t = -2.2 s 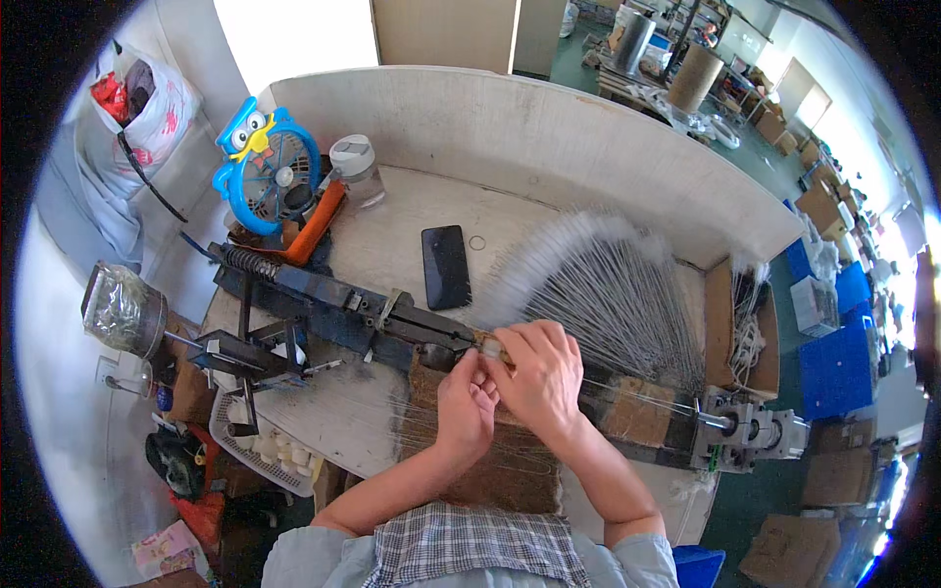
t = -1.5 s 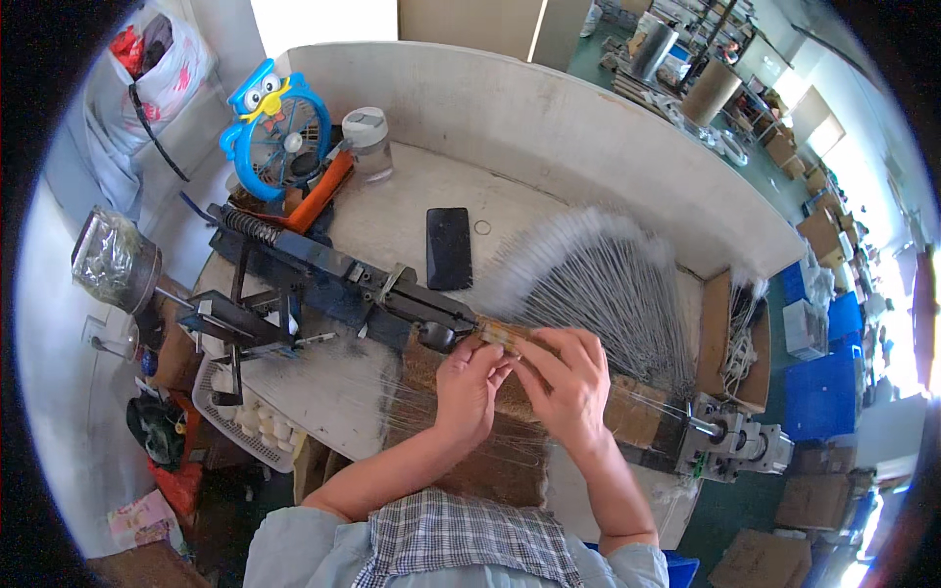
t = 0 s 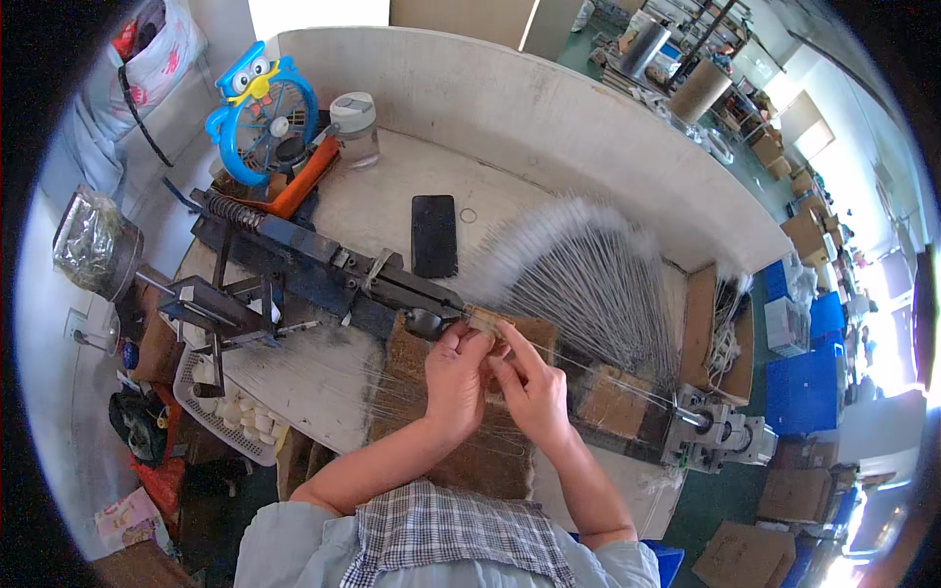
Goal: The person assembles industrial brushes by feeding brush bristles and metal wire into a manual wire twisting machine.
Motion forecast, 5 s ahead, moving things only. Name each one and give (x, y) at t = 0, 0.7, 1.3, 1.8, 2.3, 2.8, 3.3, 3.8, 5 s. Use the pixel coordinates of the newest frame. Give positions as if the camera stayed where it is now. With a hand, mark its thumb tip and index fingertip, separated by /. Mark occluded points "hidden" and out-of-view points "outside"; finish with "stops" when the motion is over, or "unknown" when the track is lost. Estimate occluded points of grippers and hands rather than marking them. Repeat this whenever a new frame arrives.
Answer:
small brass bristle guide: (488, 319) (488, 329) (485, 343) stops
blue-wrapped clamp lever: hidden hidden (473, 354) (473, 354) (473, 354) (495, 369) (404, 333) (404, 333) (453, 362)
black metal cutter handle: (209, 390) (209, 390) (209, 390) (185, 368) (210, 389) stops
wire brush stem: hidden hidden hidden hidden (485, 418) (570, 408) (567, 379) (592, 388) (584, 372)
tuft of white bristles: (484, 326) (485, 328) (514, 329) (514, 329) (514, 329) (522, 335) hidden hidden hidden
left hand: (485, 334)/(488, 324) (451, 327)/(486, 324) (457, 364)/(460, 347) (175, 358)/(186, 362) (262, 367)/(276, 364) (517, 366)/(518, 373) (408, 346)/(426, 362) (601, 383)/(605, 388) (456, 351)/(446, 376)
right hand: (497, 364)/(508, 325) (529, 365)/(533, 342) (550, 428)/(552, 420) (516, 448)/(517, 440) (578, 442)/(576, 435) (638, 408)/(639, 397) (655, 354)/(657, 346) (668, 407)/(667, 399) (474, 330)/(480, 322)

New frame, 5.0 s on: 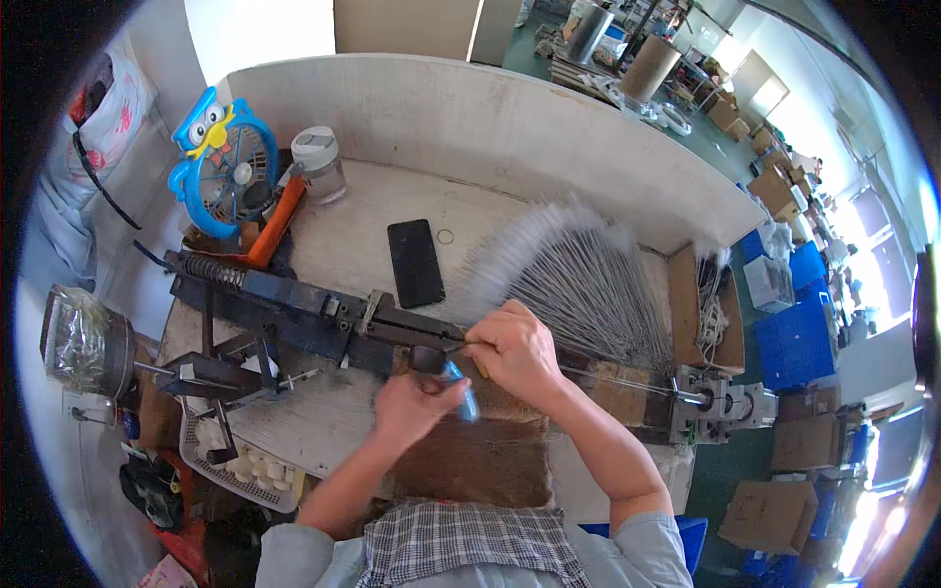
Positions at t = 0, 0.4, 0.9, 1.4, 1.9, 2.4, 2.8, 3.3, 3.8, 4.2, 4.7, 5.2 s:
small brass bristle guide: (481, 365) (481, 365) (468, 377) (483, 394) (551, 357) (521, 345) (481, 340) (483, 345) stops
tuft of white bristles: hidden hidden hidden (289, 380) (518, 356) (482, 343) (476, 346) (475, 344) (485, 350) stops
left hand: (458, 374)/(451, 398) (459, 378)/(458, 375) (405, 383)/(392, 379) (287, 382)/(299, 385) (511, 364)/(518, 367) (473, 350)/(479, 351) (470, 352)/(479, 360) (451, 350)/(475, 353) (476, 354)/(480, 351) (463, 353)/(486, 348) (486, 354)/(487, 346) (453, 358)/(477, 355)
right hand: (472, 351)/(477, 343) (513, 384)/(513, 369) (477, 391)/(490, 380) (505, 395)/(504, 381) (565, 363)/(565, 347) (539, 356)/(539, 344) (501, 345)/(501, 336) (484, 356)/(489, 329) (511, 365)/(508, 346) (484, 392)/(483, 366) (505, 376)/(508, 342) (484, 379)/(475, 353)

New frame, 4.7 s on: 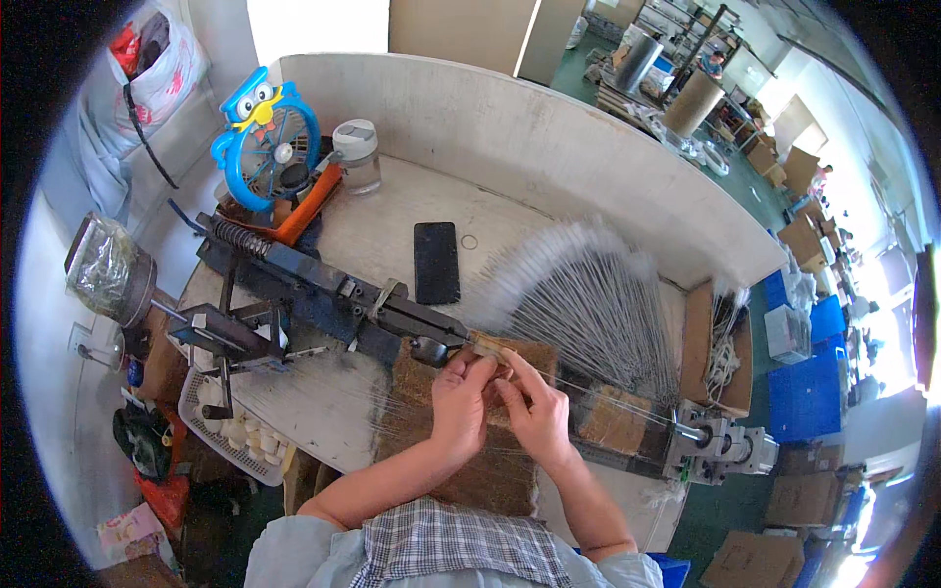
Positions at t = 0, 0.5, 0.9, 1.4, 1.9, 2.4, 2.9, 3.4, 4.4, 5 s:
blue-wrapped clamp lever: (453, 376) (453, 376) (453, 376) (453, 376) (453, 376) (453, 376) (453, 376) (453, 376) (466, 385) (393, 353)
black metal cutter handle: (216, 412) (216, 412) (216, 412) (216, 412) (216, 412) (216, 412) (216, 412) (205, 396) (219, 413) (219, 413)
wire brush stem: (581, 390) (581, 390) (581, 390) (581, 390) (581, 390) (581, 390) (581, 390) (581, 390) (581, 390) (597, 419)
left hand: (490, 359)/(492, 352) (457, 358)/(481, 359) (483, 357)/(488, 351) (475, 354)/(486, 351) (481, 358)/(487, 352) (441, 348)/(474, 348) (443, 362)/(462, 357) (206, 378)/(217, 380) (477, 397)/(474, 388) (551, 432)/(548, 422)
right hand: (505, 383)/(512, 350) (484, 383)/(480, 357) (497, 380)/(502, 349) (487, 380)/(496, 348) (499, 385)/(506, 355) (527, 379)/(534, 352) (553, 418)/(557, 407) (539, 482)/(534, 472) (554, 515)/(546, 507) (547, 499)/(541, 490)

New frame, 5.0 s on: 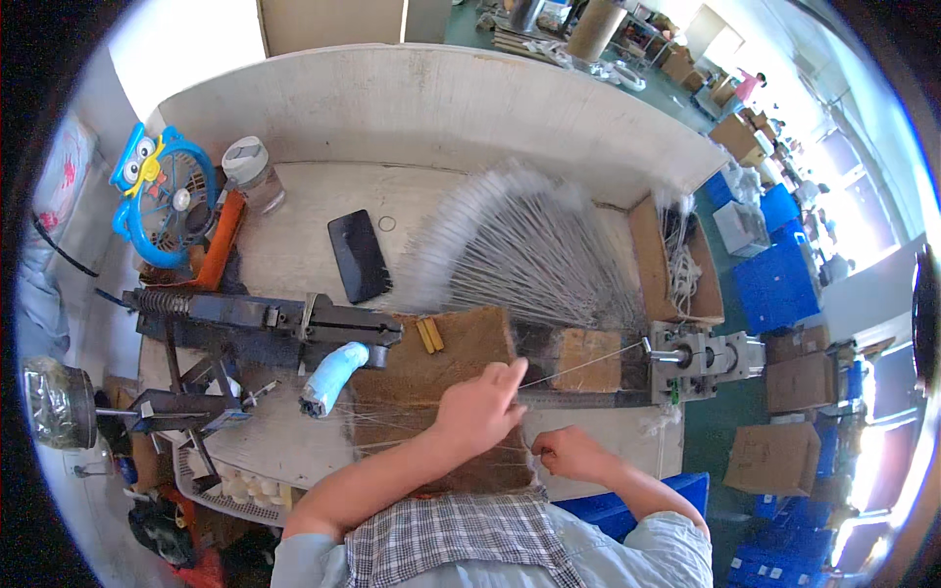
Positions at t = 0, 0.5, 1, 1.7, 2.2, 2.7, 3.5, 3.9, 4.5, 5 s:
small brass bristle guide: (429, 335) (429, 335) (429, 335) (429, 335) (429, 335) (429, 335) (443, 379) (492, 333) (444, 317) (427, 333)
blue-wrapped clamp lever: (332, 378) (332, 378) (332, 378) (337, 378) (411, 380) (398, 374) (410, 379) stops
wire brush stem: (566, 370) (541, 264) hidden hidden hidden hidden hidden hidden hidden hidden
wire brush stem: hidden hidden (591, 288) (558, 348) (541, 341) (550, 349) stops
tuft of white bristles: hidden hidden hidden hidden hidden hidden (254, 400) (458, 345) (435, 333) (419, 340)
left hand: (523, 395)/(518, 385) (500, 259)/(504, 248) (452, 404)/(470, 395) (355, 371)/(387, 383) (420, 378)/(393, 390) (417, 378)/(402, 373) (261, 402)/(271, 401) (456, 356)/(466, 357) (420, 339)/(429, 344) (409, 335)/(439, 338)
right hand: (544, 458)/(535, 450) (595, 445)/(595, 435) (631, 331)/(629, 322) (425, 342)/(432, 329) (415, 336)/(421, 325) (440, 351)/(448, 337) (463, 380)/(463, 365) (513, 342)/(513, 324) (459, 323)/(459, 309) (449, 339)/(451, 324)

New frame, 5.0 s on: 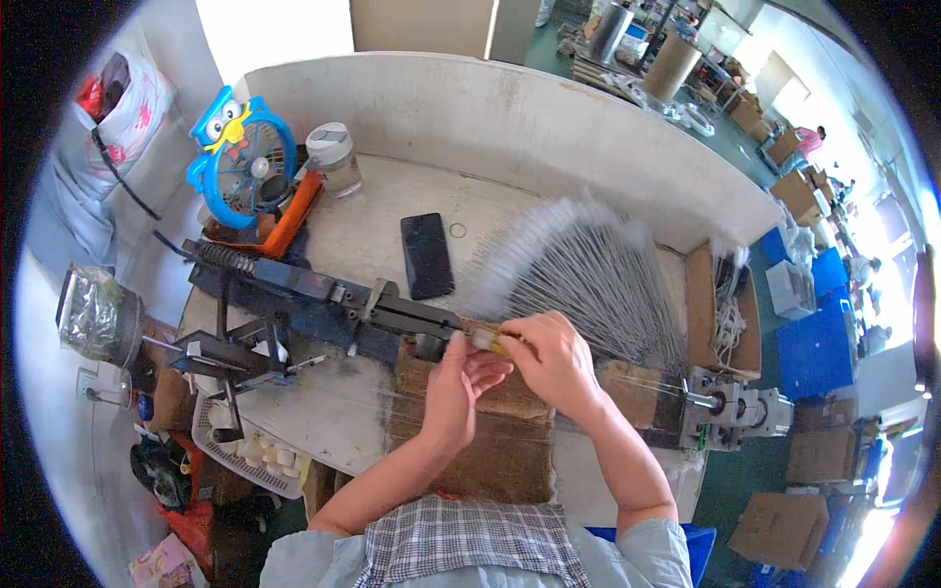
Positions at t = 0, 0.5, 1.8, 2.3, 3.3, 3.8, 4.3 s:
black metal cutter handle: (226, 434) (226, 434) (226, 434) (226, 434) (199, 415) (236, 431) (236, 431)
wire brush stem: hidden hidden hidden hidden (490, 421) (516, 421) (567, 401)
tuft of white bristles: (481, 340) (485, 337) (486, 343) (485, 346) (516, 343) (516, 343) (524, 345)
left hand: (466, 336)/(493, 345) (477, 345)/(483, 341) (478, 345)/(491, 337) (435, 344)/(479, 336) (183, 404)/(197, 411) (316, 402)/(328, 400) (475, 354)/(494, 369)
right hand: (504, 347)/(507, 333) (498, 355)/(498, 331) (505, 374)/(511, 334) (528, 373)/(529, 357) (579, 435)/(577, 429) (609, 434)/(607, 427) (642, 396)/(644, 391)

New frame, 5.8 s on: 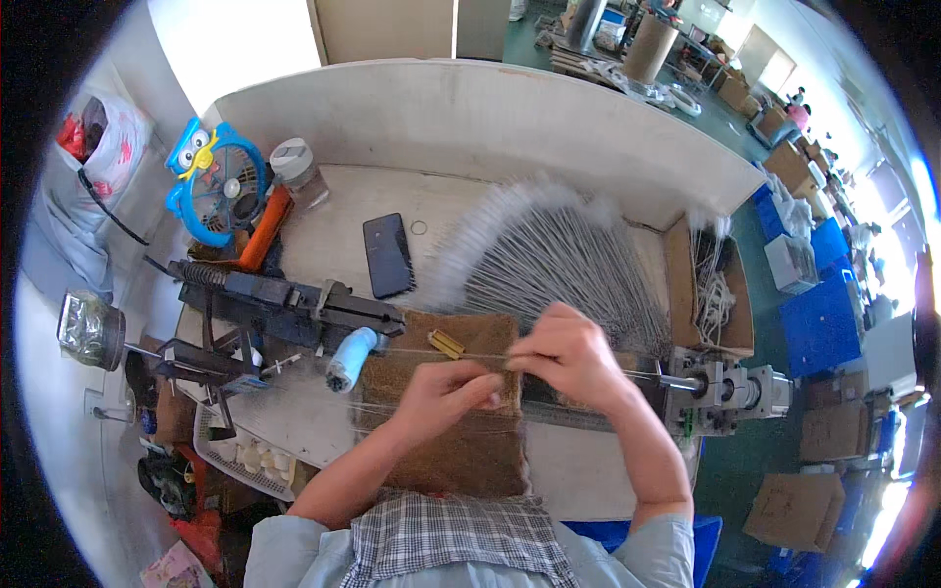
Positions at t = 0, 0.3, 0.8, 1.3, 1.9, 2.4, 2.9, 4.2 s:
small brass bristle guide: (445, 344) (445, 344) (445, 344) (439, 346) (468, 376) (510, 339) (517, 361) (436, 329)
blue-wrapped clamp lever: (350, 359) (364, 365) (414, 375) (397, 362) (401, 370) (401, 370) (401, 370) hidden
wire brush stem: (493, 356) (543, 357) (527, 355) stops
tuft of white bristles: hidden hidden hidden hidden (289, 367) (365, 358) (472, 342) (434, 333)
left hand: (493, 381)/(498, 395) (355, 359)/(377, 370) (422, 372)/(415, 376) (426, 382)/(411, 372) (283, 373)/(293, 377) (396, 383)/(404, 385) (469, 354)/(477, 357) (418, 330)/(450, 341)
right hand: (519, 367)/(520, 354) (425, 332)/(428, 324) (440, 333)/(441, 320) (445, 359)/(453, 344) (487, 377)/(470, 357) (529, 342)/(523, 324) (529, 365)/(523, 348) (456, 336)/(460, 322)

